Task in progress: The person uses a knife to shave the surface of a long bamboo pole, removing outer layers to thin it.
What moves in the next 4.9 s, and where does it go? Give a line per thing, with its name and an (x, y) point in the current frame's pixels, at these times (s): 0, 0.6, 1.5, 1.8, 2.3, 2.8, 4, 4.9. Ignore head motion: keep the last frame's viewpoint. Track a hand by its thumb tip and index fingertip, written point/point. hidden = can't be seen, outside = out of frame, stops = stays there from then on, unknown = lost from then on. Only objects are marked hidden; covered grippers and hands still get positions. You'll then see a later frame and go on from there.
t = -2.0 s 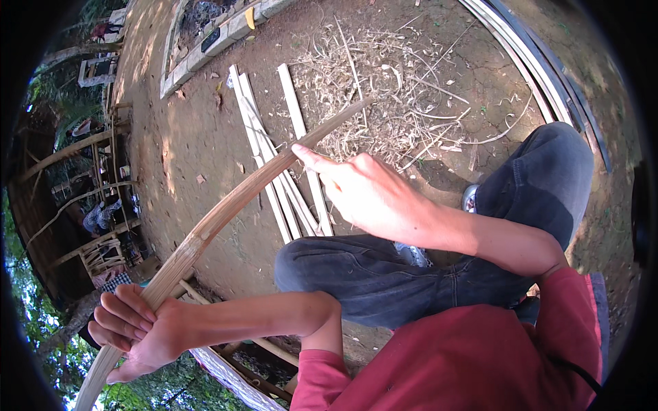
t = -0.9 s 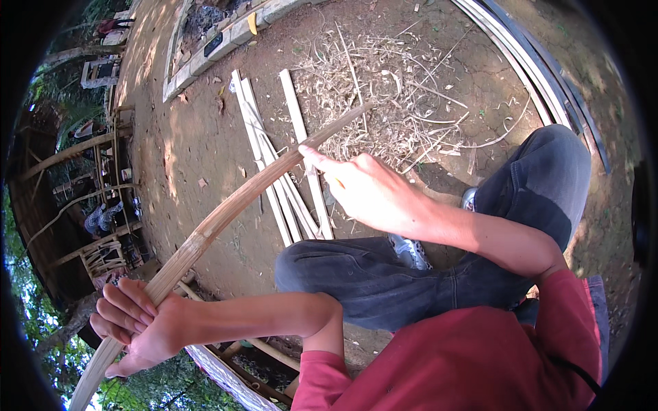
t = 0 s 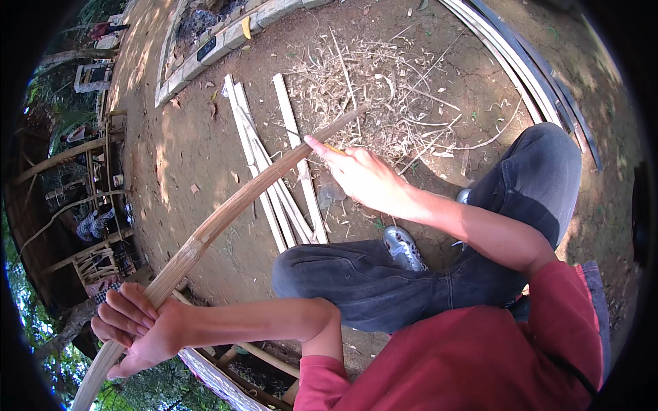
knife with yellow handle: (311, 141) (333, 133) (327, 135) (329, 135) (315, 142) (345, 124) (352, 123) (352, 126)
right hand: (343, 164)/(322, 133) (349, 157)/(334, 133) (349, 157)/(331, 131) (349, 156)/(331, 129) (345, 162)/(324, 137) (360, 145)/(344, 121) (369, 142)/(355, 118) (367, 144)/(353, 120)

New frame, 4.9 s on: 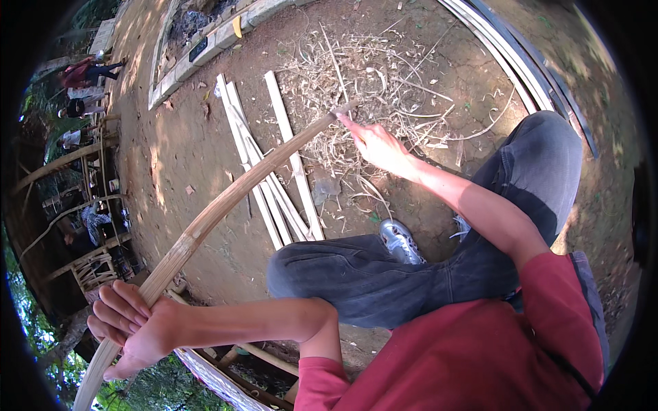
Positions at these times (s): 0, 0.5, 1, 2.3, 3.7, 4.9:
long bamboo strip, shaved thin: (214, 212) (210, 214) (202, 220) (185, 224) (204, 204) (208, 204)
knife with yellow handle: (343, 119) (343, 120) (352, 117) (294, 147) (307, 130) (295, 165)
left hand: (104, 382)/(119, 335) (105, 385)/(118, 339) (106, 368)/(125, 323) (114, 365)/(124, 314) (108, 382)/(132, 328) (108, 378)/(126, 326)
right hand: (359, 137)/(344, 114) (358, 137)/(345, 114) (368, 133)/(357, 111) (320, 173)/(298, 143) (328, 157)/(307, 127) (321, 181)/(298, 151)

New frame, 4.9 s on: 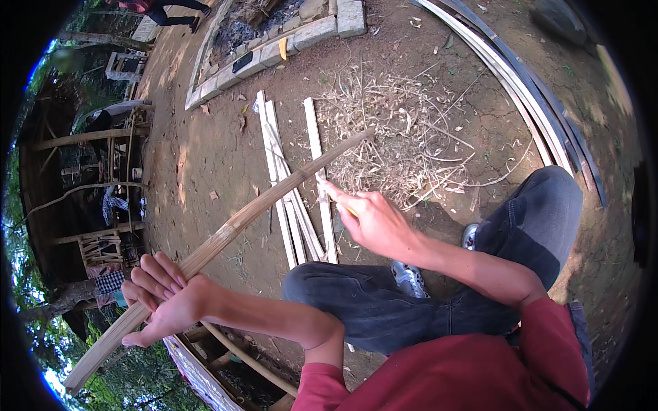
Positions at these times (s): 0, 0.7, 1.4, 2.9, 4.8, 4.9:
long bamboo strip, shaved thin: (250, 212) (246, 208) (252, 198) (299, 190) (364, 275) (359, 274)
knife with yellow handle: (327, 191) (341, 162) (497, 75) hidden hidden hidden
left hand: (116, 346)/(149, 303) (121, 340)/(152, 299) (120, 339)/(144, 293) (247, 215)/(284, 197) (267, 187)/(304, 173) (267, 186)/(305, 173)
right hand: (347, 209)/(331, 179) (357, 185)/(344, 160) (503, 99)/(502, 92) (94, 229)/(96, 164) (135, 315)/(122, 294) (135, 315)/(122, 294)

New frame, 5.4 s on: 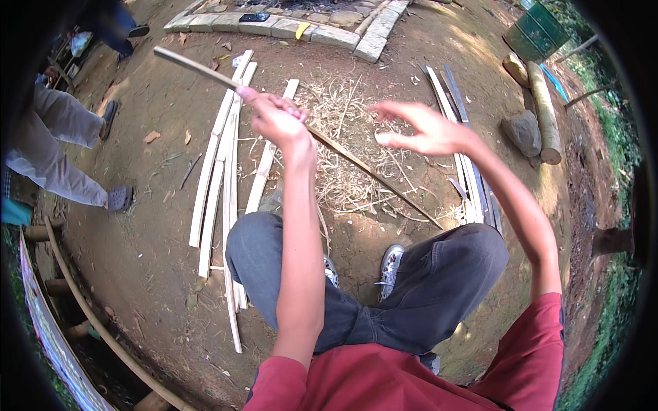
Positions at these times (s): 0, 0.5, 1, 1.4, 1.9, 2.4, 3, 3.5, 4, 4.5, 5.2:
long bamboo strip, shaved thin: (321, 138) (445, 147) (505, 172) (492, 154) stops
knife with yellow handle: (459, 190) (459, 190) (459, 190) (460, 200) (480, 200) (461, 167) (417, 112) (428, 113) (355, 128) (348, 112) (344, 105)
long bamboo strip, thick with blunt end: (227, 200) (227, 200) (227, 200) (227, 200) (231, 205) (217, 188) (150, 108) (310, 17) (332, 69) (356, 76) (360, 70)
left hand: (234, 93)/(276, 108) (360, 111)/(354, 132) (235, 151)/(220, 159) (228, 230)/(219, 230) (233, 210)/(220, 211) (219, 203)/(217, 211) outside/(125, 26) outside outside/(293, 34) (305, 30)/(315, 64) (314, 27)/(320, 61)
right hand: (380, 141)/(374, 108) (433, 210)/(428, 203) (487, 199)/(494, 193) (463, 212)/(468, 201) (486, 211)/(493, 189) (465, 171)/(464, 162) (426, 124)/(422, 123) (440, 136)/(436, 108) (378, 177)/(378, 124) (374, 159)/(374, 108) (371, 152)/(367, 101)

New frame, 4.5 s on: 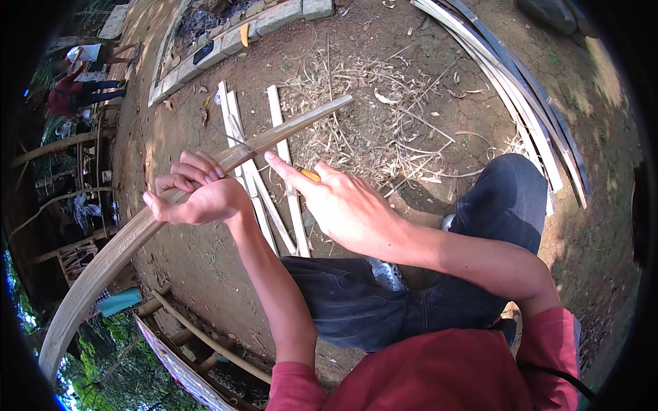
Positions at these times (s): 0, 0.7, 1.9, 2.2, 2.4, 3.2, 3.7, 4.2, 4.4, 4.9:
knife with yellow handle: (272, 159) (267, 147) (276, 148) (271, 144) (264, 142) (288, 134) (271, 115) (263, 141) (261, 137) (296, 130)
long bamboo strip, thick with blunt end: (216, 166) (214, 161) (183, 188) (189, 187) (187, 188) (192, 179) (193, 179) (199, 179) stops
left hand: (143, 197)/(184, 186) (144, 185)/(185, 180) (94, 243)/(135, 218) (96, 236)/(137, 222) (100, 227)/(135, 220) (96, 217)/(138, 215) (99, 214)/(138, 214) (107, 209)/(145, 215) stops
right hand: (322, 198)/(277, 153) (320, 187)/(273, 142) (314, 182)/(285, 144) (316, 184)/(280, 143) (313, 184)/(269, 142) (318, 173)/(293, 132) (306, 163)/(280, 114) (307, 183)/(270, 145) (300, 185)/(268, 138) (329, 171)/(302, 130)

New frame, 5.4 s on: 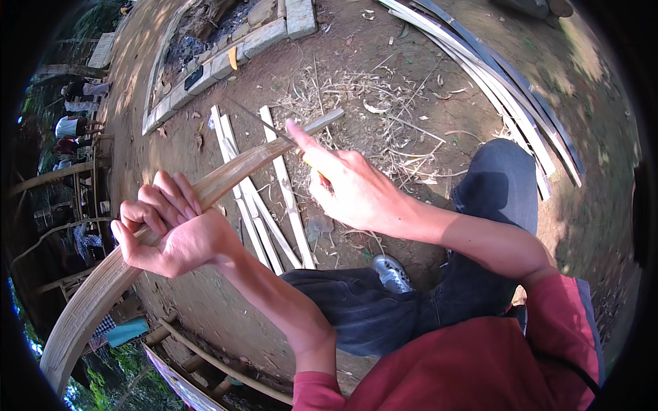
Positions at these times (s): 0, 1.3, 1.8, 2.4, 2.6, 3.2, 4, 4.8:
knife with yellow handle: (292, 144) (298, 146) (304, 128) (310, 131) (329, 137) (309, 125) (317, 140) (292, 140)
long bamboo strip, thick with blunt end: (206, 192) (216, 185) (216, 185) (215, 188) (227, 176) (216, 187) stops
left hand: (117, 222)/(152, 225) (128, 213)/(161, 215) (130, 211)/(163, 216) (136, 217)/(164, 225) (139, 198)/(170, 211) (136, 209)/(165, 219) (134, 211)/(160, 219) (139, 211)/(161, 219)
right hand: (319, 180)/(302, 135) (326, 168)/(328, 152) (322, 155)/(325, 141) (333, 152)/(337, 149) (349, 159)/(354, 156) (329, 161)/(333, 151) (345, 175)/(328, 145) (329, 179)/(305, 140)

